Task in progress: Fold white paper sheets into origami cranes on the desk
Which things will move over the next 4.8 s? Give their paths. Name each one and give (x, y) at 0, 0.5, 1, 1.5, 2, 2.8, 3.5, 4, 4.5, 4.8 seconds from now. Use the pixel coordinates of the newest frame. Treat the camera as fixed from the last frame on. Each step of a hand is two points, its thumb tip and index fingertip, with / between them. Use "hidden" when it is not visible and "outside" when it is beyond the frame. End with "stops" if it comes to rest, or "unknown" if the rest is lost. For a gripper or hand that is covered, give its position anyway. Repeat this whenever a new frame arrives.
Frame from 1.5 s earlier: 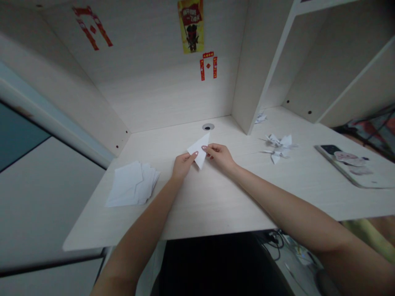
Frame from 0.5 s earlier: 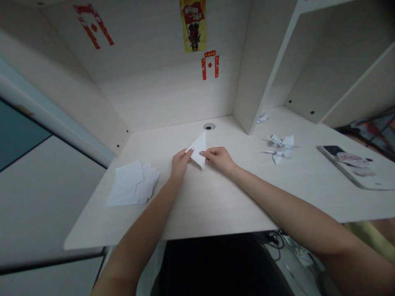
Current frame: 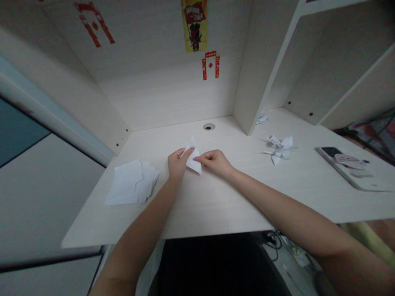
white folded paper sheet: (193, 156) (182, 153) (180, 150) (194, 150) (198, 146) (197, 146) (194, 149) (199, 148) (200, 143) (196, 145)
left hand: (194, 150)/(194, 152) (181, 145)/(181, 152) (177, 144)/(178, 149) (187, 145)/(191, 149) (190, 149)/(191, 147) (191, 148)/(193, 149) (193, 152)/(191, 154) (193, 150)/(192, 154) (187, 147)/(185, 148) (182, 146)/(183, 147)
right hand: (196, 159)/(198, 165) (193, 166)/(196, 171) (199, 156)/(200, 164) (201, 153)/(205, 149) (204, 149)/(207, 146) (199, 160)/(201, 148) (198, 157)/(199, 147) (204, 149)/(200, 151) (211, 145)/(216, 132) (208, 148)/(205, 139)

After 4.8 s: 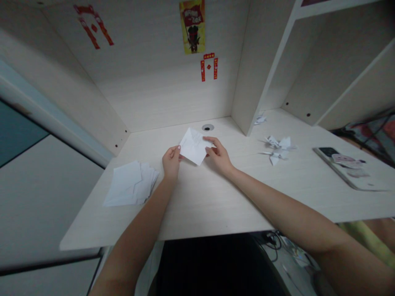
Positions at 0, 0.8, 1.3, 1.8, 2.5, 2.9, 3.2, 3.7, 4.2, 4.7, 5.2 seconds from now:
white folded paper sheet: (194, 146) (195, 144) (195, 143) (195, 147) (193, 156) (193, 156) (193, 156) (193, 156) (191, 153) (191, 152) (194, 155)
left hand: (181, 147)/(182, 148) (183, 148)/(185, 152) (182, 148)/(183, 152) (183, 146)/(187, 147) (191, 150)/(192, 150) (191, 150)/(192, 150) (191, 150)/(192, 151) (189, 149)/(191, 151) (185, 148)/(186, 149) (185, 148)/(187, 149) (189, 149)/(191, 150)
right hand: (206, 148)/(204, 139) (203, 149)/(204, 150) (202, 150)/(206, 152) (203, 150)/(205, 145) (200, 153)/(200, 149) (200, 153)/(200, 149) (199, 153)/(200, 149) (200, 152)/(200, 147) (204, 146)/(204, 152) (201, 150)/(200, 156) (195, 160)/(201, 166)

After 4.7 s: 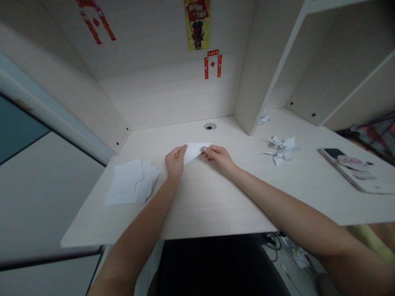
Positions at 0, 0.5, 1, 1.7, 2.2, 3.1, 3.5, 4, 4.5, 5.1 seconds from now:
white folded paper sheet: (193, 151) (196, 154) (195, 152) (200, 146) (201, 149) (196, 152) (195, 155) (191, 155) (182, 150) (185, 154)
left hand: (187, 147)/(189, 148) (191, 148)/(193, 150) (190, 147)/(192, 151) (202, 154)/(201, 156) (203, 155)/(203, 158) (200, 151)/(197, 149) (200, 153)/(198, 154) (194, 150)/(193, 152) (183, 145)/(183, 148) (187, 147)/(188, 151)
right hand: (204, 149)/(203, 155) (197, 160)/(203, 165) (198, 157)/(202, 162) (203, 150)/(207, 159) (215, 139)/(214, 148) (203, 153)/(204, 156) (202, 154)/(202, 160) (199, 158)/(200, 165) (202, 155)/(202, 160) (196, 163)/(199, 169)

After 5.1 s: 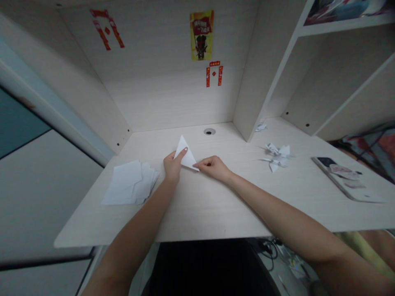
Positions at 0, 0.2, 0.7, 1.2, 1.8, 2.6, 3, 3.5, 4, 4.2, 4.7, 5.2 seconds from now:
white folded paper sheet: (185, 156) (184, 155) (172, 152) (192, 156) (195, 156) stops
smartphone in patterned white case: (345, 178) (345, 178) (345, 178) (345, 178) (334, 169) (380, 162) (360, 168) (357, 169) (357, 170) (357, 168) (359, 169) (361, 170)
left hand: (187, 150)/(188, 153) (186, 150)/(186, 154) (173, 146)/(173, 148) (190, 151)/(192, 155) (195, 152)/(195, 154) (194, 151)/(194, 153) stops
right hand: (195, 166)/(198, 172) (195, 166)/(197, 172) (195, 170)/(198, 173) (203, 153)/(201, 149) (324, 167)/(338, 159) outside/(376, 150) (391, 165)/(357, 158) (385, 168)/(362, 158) (387, 168)/(364, 158) stops

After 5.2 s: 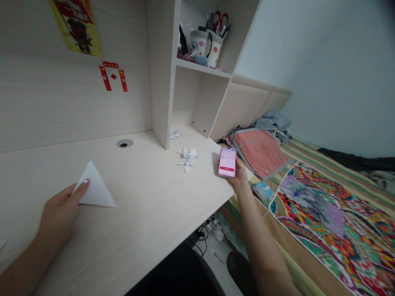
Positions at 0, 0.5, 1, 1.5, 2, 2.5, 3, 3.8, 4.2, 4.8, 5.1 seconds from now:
white folded paper sheet: (95, 188) (95, 189) (92, 190) (91, 186) (91, 189) (92, 190) (106, 182) (104, 181) (99, 180) (103, 183) (102, 184)
smartphone in patterned white case: (228, 162) (232, 152) (219, 166) (223, 172) stops
left hand: (87, 182)/(93, 185) (89, 185)/(93, 185) (89, 184)/(95, 185) (83, 185)/(93, 186) (73, 185)/(93, 185) (77, 186)/(96, 182) (96, 190)/(101, 183) (90, 188)/(98, 187) (85, 189)/(94, 182) (91, 196)/(77, 172) (102, 193)/(97, 186)
right hand: (236, 158)/(228, 154) (231, 157)/(232, 150) (214, 167)/(216, 158) (183, 171)/(182, 160) (100, 208)/(98, 187) (112, 193)/(103, 186) (123, 180)/(122, 173) (122, 182)/(121, 174) (122, 185)/(110, 177) (117, 180)/(120, 185) (114, 183)/(123, 189)

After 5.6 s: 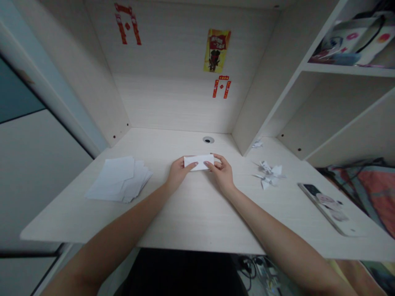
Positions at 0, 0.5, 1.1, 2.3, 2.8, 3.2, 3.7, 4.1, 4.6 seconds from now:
right hand: (207, 163)/(211, 156) (208, 162)/(207, 162) (209, 161)/(208, 166) (200, 169)/(200, 169) (203, 165)/(203, 168) (204, 163)/(205, 168) (211, 158)/(204, 166) (204, 165)/(203, 167) (204, 166)/(203, 168)

